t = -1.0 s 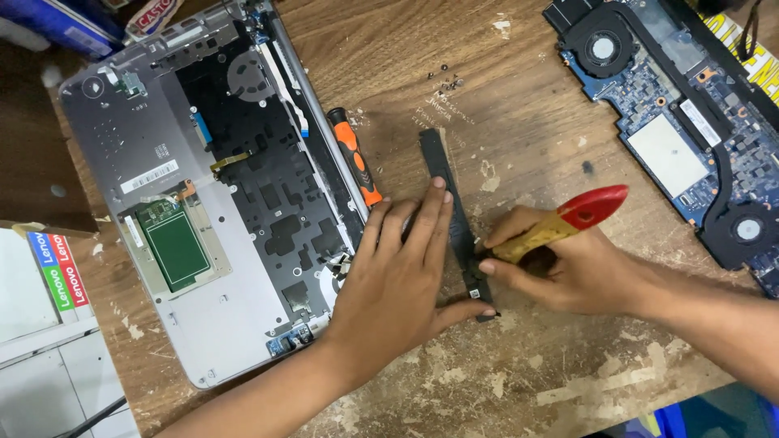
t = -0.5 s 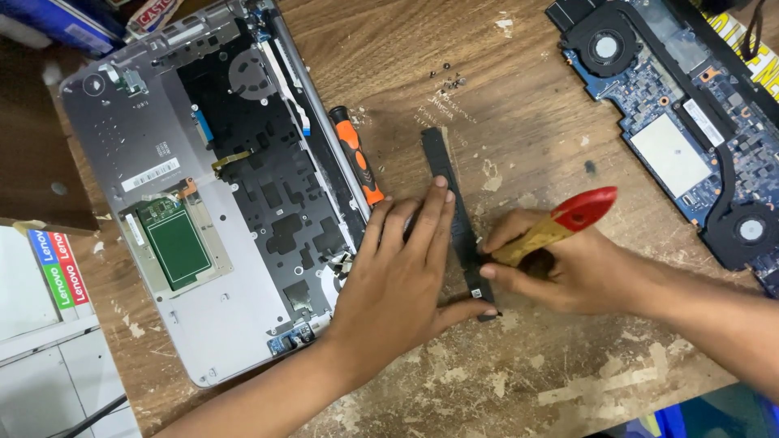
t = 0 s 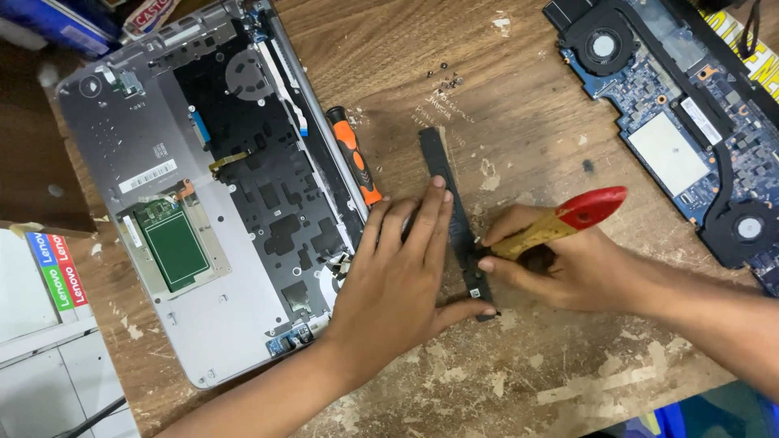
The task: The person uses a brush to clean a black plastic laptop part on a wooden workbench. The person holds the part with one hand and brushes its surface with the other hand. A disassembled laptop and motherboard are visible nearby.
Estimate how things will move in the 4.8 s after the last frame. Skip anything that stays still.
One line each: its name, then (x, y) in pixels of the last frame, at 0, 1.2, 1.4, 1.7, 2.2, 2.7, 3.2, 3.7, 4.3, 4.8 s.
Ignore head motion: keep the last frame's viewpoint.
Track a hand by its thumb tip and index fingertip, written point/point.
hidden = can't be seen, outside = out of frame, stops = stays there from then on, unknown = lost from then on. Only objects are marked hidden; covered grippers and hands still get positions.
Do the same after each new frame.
wooden brush with red-tipped handle: (550, 229) (548, 240) (552, 236) (559, 233) (547, 242) (546, 245) (549, 238) (549, 234) (556, 227) (556, 229)

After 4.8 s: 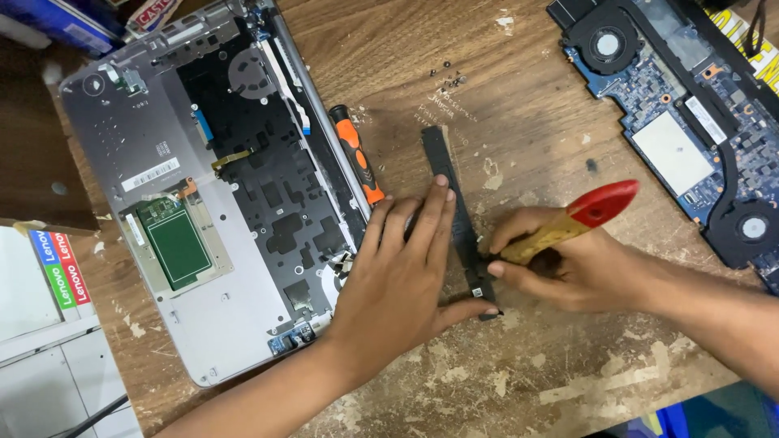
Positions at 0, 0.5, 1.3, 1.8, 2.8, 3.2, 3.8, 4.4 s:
wooden brush with red-tipped handle: (559, 227) (565, 229) (565, 278) (557, 290) (577, 298) (586, 300) (657, 197) (659, 198)
long black plastic laptop part: (461, 223) (461, 223) (460, 223) (461, 224) (460, 223) (461, 223) (475, 251) (471, 254)
orange and black screwdriver: (358, 156) (358, 156) (358, 156) (358, 156) (358, 156) (358, 156) (373, 152) (370, 154)
left hand: (500, 313)/(449, 194) (474, 275)/(451, 197) (480, 273)/(451, 195) (479, 274)/(452, 196) (480, 272)/(451, 194) (481, 272)/(451, 193) (491, 302)/(480, 241) (462, 282)/(472, 281)
right hand: (492, 277)/(489, 257) (499, 283)/(496, 266) (490, 315)/(494, 306) (493, 298)/(500, 297) (504, 345)/(510, 323) (499, 329)/(510, 326) (534, 197)/(546, 193) (534, 189)/(545, 187)

